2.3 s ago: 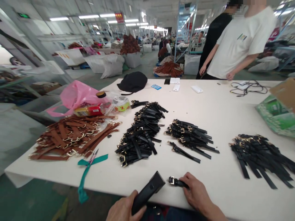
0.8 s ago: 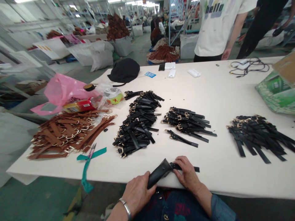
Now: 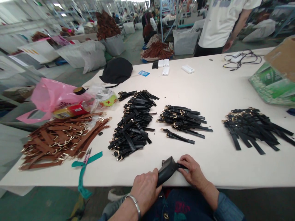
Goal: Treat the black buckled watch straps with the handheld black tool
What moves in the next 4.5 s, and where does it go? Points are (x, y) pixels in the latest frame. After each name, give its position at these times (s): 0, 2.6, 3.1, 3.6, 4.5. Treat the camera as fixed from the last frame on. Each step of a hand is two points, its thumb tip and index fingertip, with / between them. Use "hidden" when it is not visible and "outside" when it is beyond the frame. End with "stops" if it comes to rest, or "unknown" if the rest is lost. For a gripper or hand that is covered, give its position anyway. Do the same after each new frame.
black handheld tool with hose: (166, 171) hidden hidden (157, 165) (154, 176)
black strap with gold buckle: (183, 166) hidden hidden hidden (176, 168)

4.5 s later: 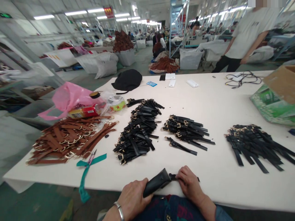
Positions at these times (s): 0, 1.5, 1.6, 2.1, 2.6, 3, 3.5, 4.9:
black handheld tool with hose: (157, 183) (162, 181) (161, 181) (162, 180) (171, 178) (168, 181) (166, 171) (159, 182)
black strap with gold buckle: (179, 177) (182, 177) (183, 177) (183, 178) (186, 177) (187, 177) (183, 176) (179, 176)
left hand: (149, 194)/(148, 189) (154, 193)/(153, 186) (154, 193)/(152, 187) (155, 192)/(153, 185) (164, 190)/(162, 183) (162, 191)/(160, 183) (163, 180)/(159, 176) (153, 193)/(149, 188)
right hand: (180, 178)/(177, 180) (181, 179)/(177, 176) (181, 180)/(177, 175) (184, 180)/(180, 175) (184, 180)/(181, 175) (184, 180)/(181, 172) (186, 180)/(183, 167) (175, 180)/(172, 173)

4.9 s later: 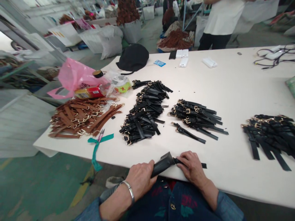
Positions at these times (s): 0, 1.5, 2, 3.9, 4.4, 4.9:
black handheld tool with hose: (162, 165) (162, 163) (161, 162) (151, 158) stops
black strap with gold buckle: (183, 162) (187, 163) (185, 163) hidden (185, 162) (189, 164)
pink thread snips with teal ribbon: (100, 136) (100, 136) (100, 136) (94, 138) (101, 137) (97, 139)
left hand: (156, 175)/(152, 170) (155, 172)/(153, 168) (155, 171)/(153, 167) (111, 142)/(109, 136) (102, 138)/(98, 137) (100, 140)/(101, 143)
right hand: (179, 164)/(176, 158) (187, 166)/(185, 162) (181, 166)/(180, 160) unknown

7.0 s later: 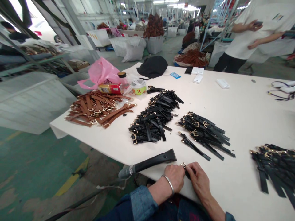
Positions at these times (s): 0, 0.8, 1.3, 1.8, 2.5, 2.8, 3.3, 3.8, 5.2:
black handheld tool with hose: (155, 161) (155, 161) (156, 159) (160, 157) (158, 169) (158, 169) (153, 166) (156, 176) (159, 177)
black strap with gold buckle: (188, 173) (196, 185) (199, 172) (292, 167) hidden hidden hidden hidden hidden
pink thread snips with teal ribbon: (152, 146) (118, 122) (119, 129) stops
black strap with gold buckle: (194, 146) (194, 146) (194, 146) (194, 146) (190, 146) (192, 148) (183, 170) (183, 177) (183, 180)
left hand: (184, 174)/(182, 173) (124, 123)/(118, 123) (151, 165)/(149, 156) (153, 163)/(152, 154) (150, 180)/(148, 171) (150, 180)/(148, 171) (147, 177)/(144, 167) (147, 188)/(148, 175) (150, 189)/(151, 175)
right hand: (187, 167)/(187, 172) (207, 202)/(201, 187) (200, 178)/(198, 173) (289, 166)/outside (188, 148)/(187, 144) (190, 150)/(190, 148) (188, 175)/(184, 171) (177, 178)/(175, 172) (182, 183)/(178, 175)

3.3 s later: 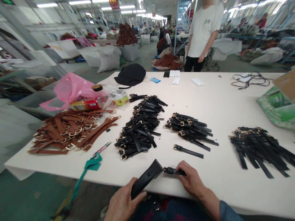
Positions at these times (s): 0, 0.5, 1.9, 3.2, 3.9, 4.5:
black handheld tool with hose: (147, 177) (152, 187) (156, 188) (160, 184) (161, 184) (160, 186)
black strap with gold buckle: (177, 172) (178, 179) (178, 182) (182, 178) stops
left hand: (143, 192)/(139, 182) (145, 204)/(143, 189) (148, 204)/(147, 188) (150, 198)/(151, 187) (153, 196)/(152, 185) (150, 200)/(150, 187)
right hand: (182, 175)/(178, 172) (173, 182)/(171, 176) (179, 185)/(174, 179) (173, 173)/(172, 176) (178, 170)/(176, 174) (180, 182)/(177, 176)

